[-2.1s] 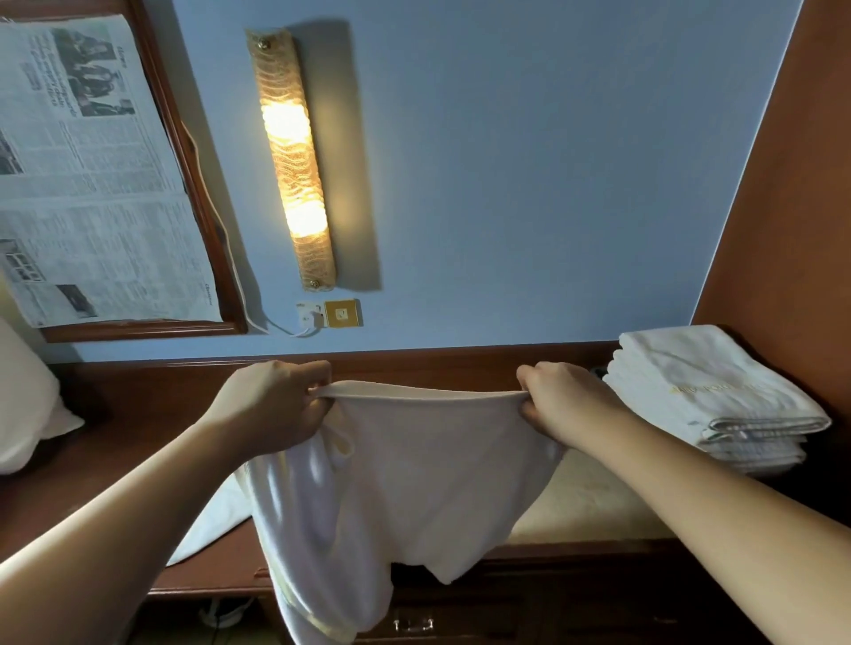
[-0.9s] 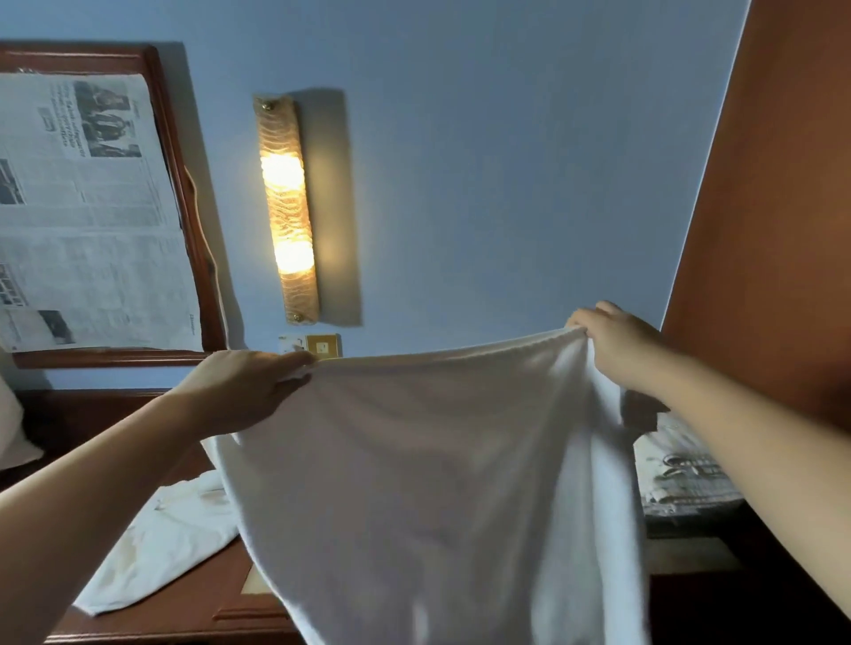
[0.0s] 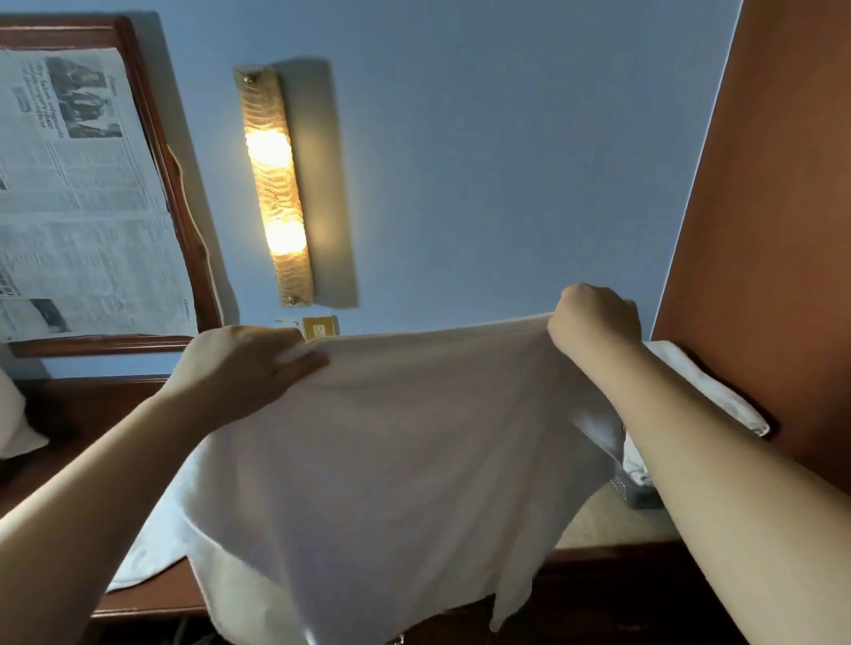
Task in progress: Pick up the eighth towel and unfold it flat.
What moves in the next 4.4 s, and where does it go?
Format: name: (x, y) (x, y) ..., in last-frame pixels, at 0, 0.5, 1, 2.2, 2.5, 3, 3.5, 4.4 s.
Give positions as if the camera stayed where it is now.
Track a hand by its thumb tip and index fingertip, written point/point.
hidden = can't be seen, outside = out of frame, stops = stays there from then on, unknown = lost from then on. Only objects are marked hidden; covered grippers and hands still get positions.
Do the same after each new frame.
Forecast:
white towel: (399, 479) (389, 578) (396, 590) (420, 505) (413, 490) (415, 482) (412, 482) (394, 473)
left hand: (325, 351)/(287, 359) (288, 445)/(269, 453) (293, 516)/(249, 524) (351, 443)/(325, 444) (359, 422)/(336, 425) (362, 419)/(348, 420) (361, 416)/(337, 424) (315, 415)/(310, 425)
right hand: (583, 317)/(575, 322) (565, 409)/(558, 421) (524, 496)/(540, 499) (473, 440)/(494, 446) (463, 423)/(485, 430) (459, 415)/(484, 421) (460, 411)/(493, 407) (378, 442)/(399, 420)

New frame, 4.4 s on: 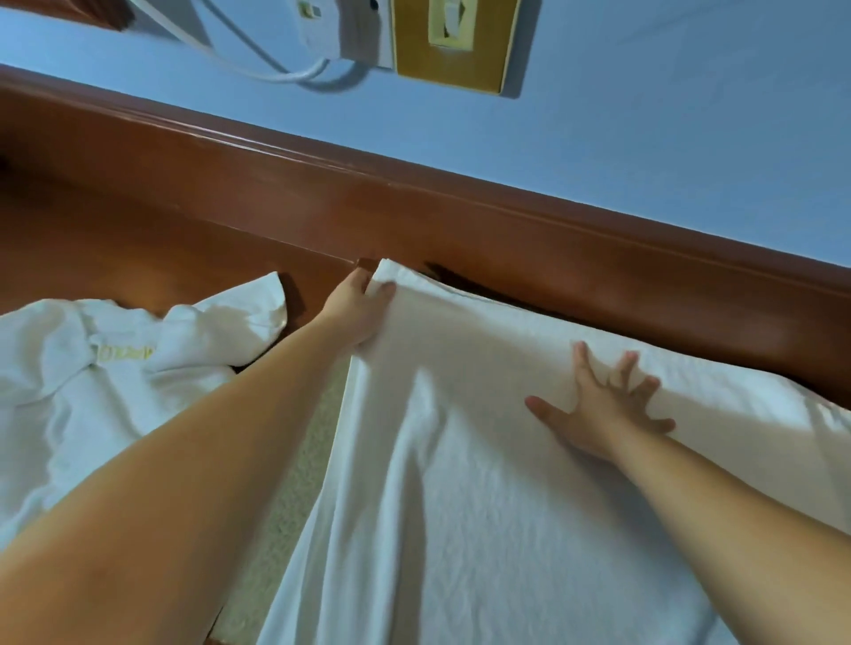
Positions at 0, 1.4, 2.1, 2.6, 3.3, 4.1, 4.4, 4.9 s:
white towel: (545, 505) (495, 591) (487, 621) (485, 605) (477, 621) (468, 594) (474, 583) (512, 575)
left hand: (393, 279)/(379, 294) (244, 600)/(251, 581) outside outside outside outside outside outside/(422, 559)
right hand: (523, 398)/(580, 343) (351, 433)/(322, 412) (361, 446)/(349, 446) (351, 421)/(359, 414) (380, 346)/(379, 353) (381, 318)/(377, 294) (371, 336)/(385, 314) (579, 470)/(586, 430)

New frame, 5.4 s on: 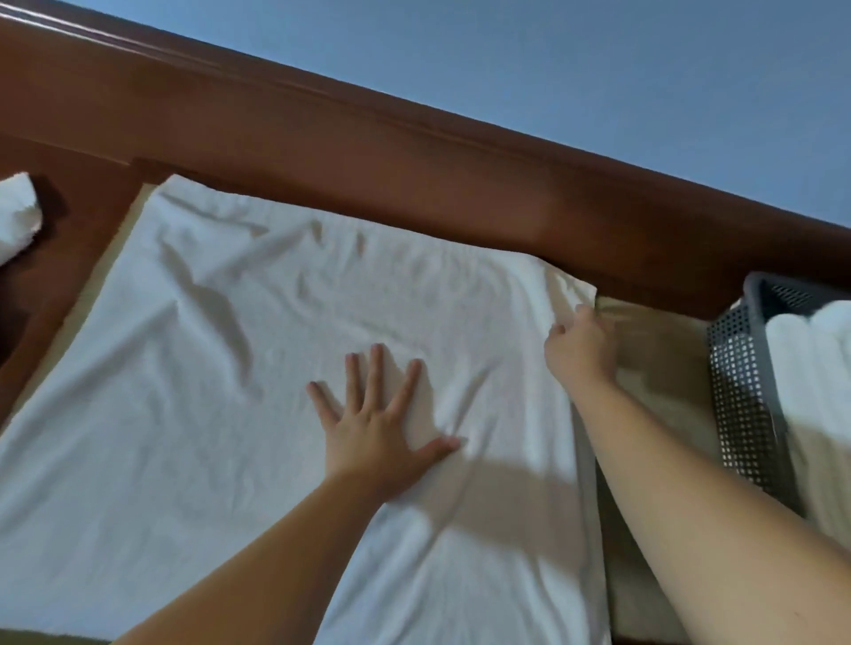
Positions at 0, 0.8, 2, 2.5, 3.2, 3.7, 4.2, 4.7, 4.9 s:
white towel: (319, 432) (346, 406) (362, 413) (357, 418) (350, 424) (352, 416) (351, 416) (350, 420) (344, 422)
left hand: (459, 432)/(414, 354) (463, 427)/(417, 352) (463, 427)/(419, 354) (466, 429)/(417, 353) (463, 434)/(419, 359) (459, 429)/(417, 360) (458, 428)/(417, 361) (460, 436)/(419, 359) (430, 441)/(406, 373)
right hand: (560, 326)/(576, 314) (574, 310)/(590, 317) (596, 291)/(605, 286) (583, 351)/(585, 344) (573, 263)/(587, 281) (589, 295)/(596, 298) (583, 305)/(591, 305) (615, 376)/(620, 375) (597, 434)/(606, 436)

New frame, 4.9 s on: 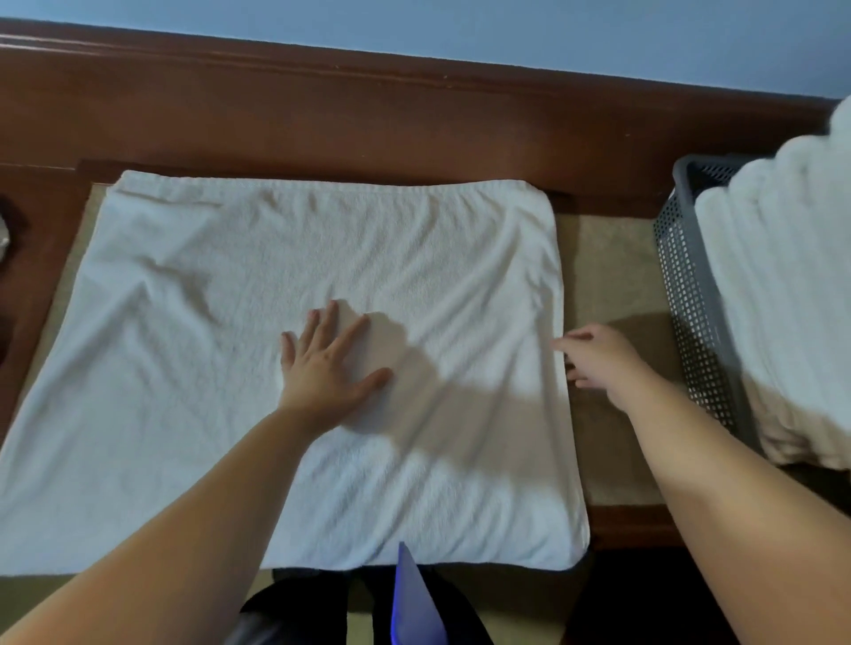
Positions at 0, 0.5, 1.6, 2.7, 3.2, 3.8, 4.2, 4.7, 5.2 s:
white towel: (312, 366) (309, 384) (299, 377) (307, 398) (325, 398) (318, 385) (320, 362) (321, 350) (323, 343)
left hand: (391, 367)/(363, 314) (265, 499)/(251, 445) (469, 388)/(464, 394) (533, 447)/(512, 446) (588, 477)/(566, 455) (536, 392)/(516, 375) (532, 387)/(506, 371) (544, 386)/(514, 359) (549, 391)/(535, 348)
right hand: (551, 338)/(563, 341) (519, 415)/(533, 442) (516, 405)/(537, 401) (562, 554)/(569, 547) (614, 535)/(614, 528) (521, 345)/(537, 336) (535, 250)/(538, 254) (541, 238)/(543, 238) (552, 212)/(555, 229)

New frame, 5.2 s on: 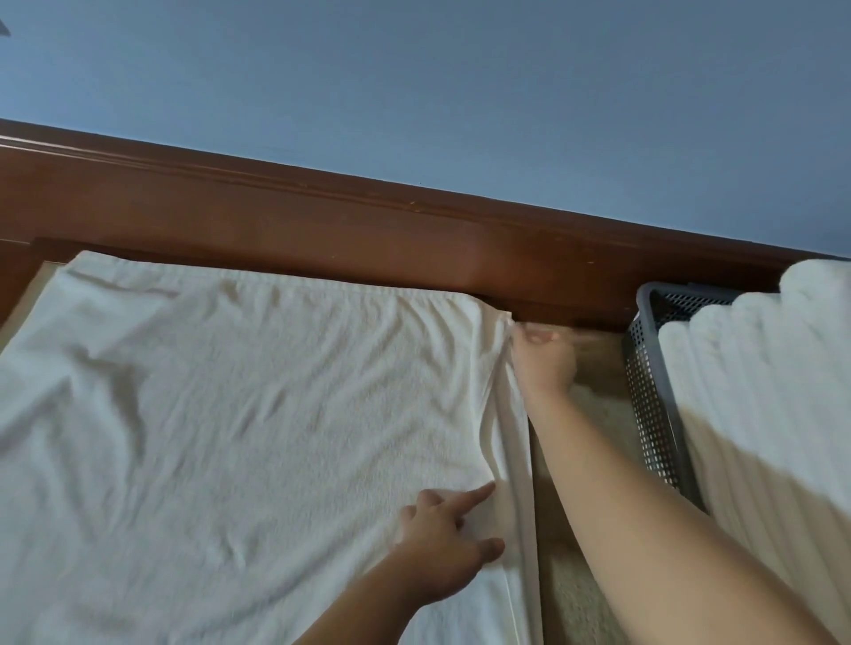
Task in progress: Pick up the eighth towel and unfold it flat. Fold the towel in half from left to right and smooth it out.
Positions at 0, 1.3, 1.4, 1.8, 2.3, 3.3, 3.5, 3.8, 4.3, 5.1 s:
white towel: (259, 459) (262, 488) (254, 494) (238, 486) (123, 502) (136, 494) (208, 482) (287, 494) (342, 493) (295, 516)
left hand: (505, 536)/(493, 477) (384, 484)/(348, 396) (359, 480)/(334, 405) (15, 570)/outside outside outside outside outside (214, 500)/(268, 463) (269, 381)/(286, 373)
right hand: (518, 326)/(520, 343) (492, 420)/(501, 380) (429, 442)/(428, 391) (142, 491)/(107, 449) outside (143, 283)/(115, 299) (212, 276)/(202, 291) (307, 293)/(290, 290) (235, 530)/(274, 520) outside

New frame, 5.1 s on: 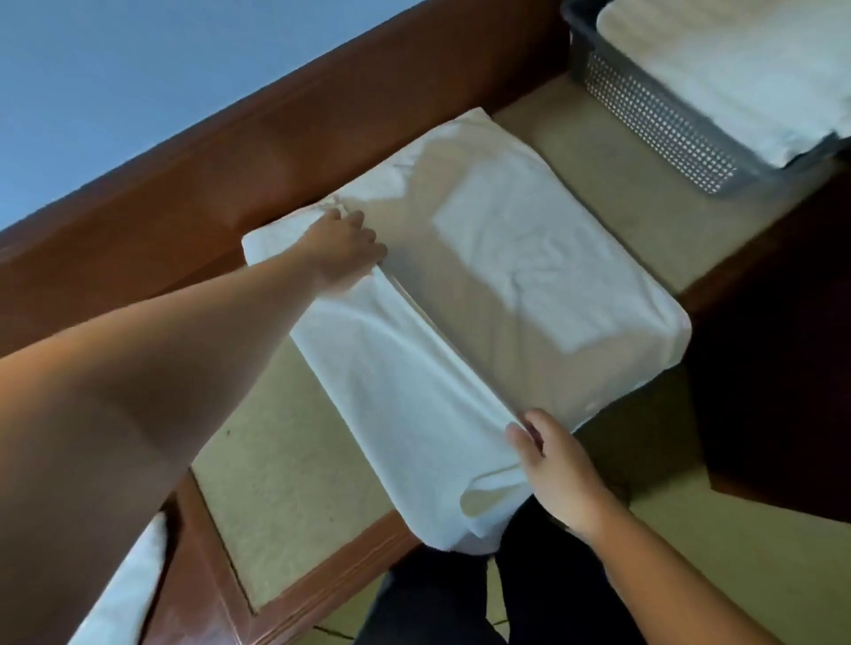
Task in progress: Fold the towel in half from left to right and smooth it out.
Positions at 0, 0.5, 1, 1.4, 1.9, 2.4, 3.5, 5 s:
white towel: (459, 319) (465, 327) (477, 319) (477, 314) (476, 312) (476, 304) (479, 305) (422, 348)
left hand: (368, 266)/(372, 258) (360, 202)/(354, 194) (389, 177)/(388, 170) (380, 193)/(386, 185) (384, 208)/(400, 174) (397, 311)/(380, 264) (594, 294)/(636, 253) (289, 217)/(310, 205)
right hand: (506, 425)/(513, 435) (570, 447)/(562, 447) (605, 444)/(597, 442) (599, 436)/(595, 438) (593, 450)/(601, 436) (412, 428)/(407, 382) (631, 331)/(678, 303) (489, 491)/(482, 465)

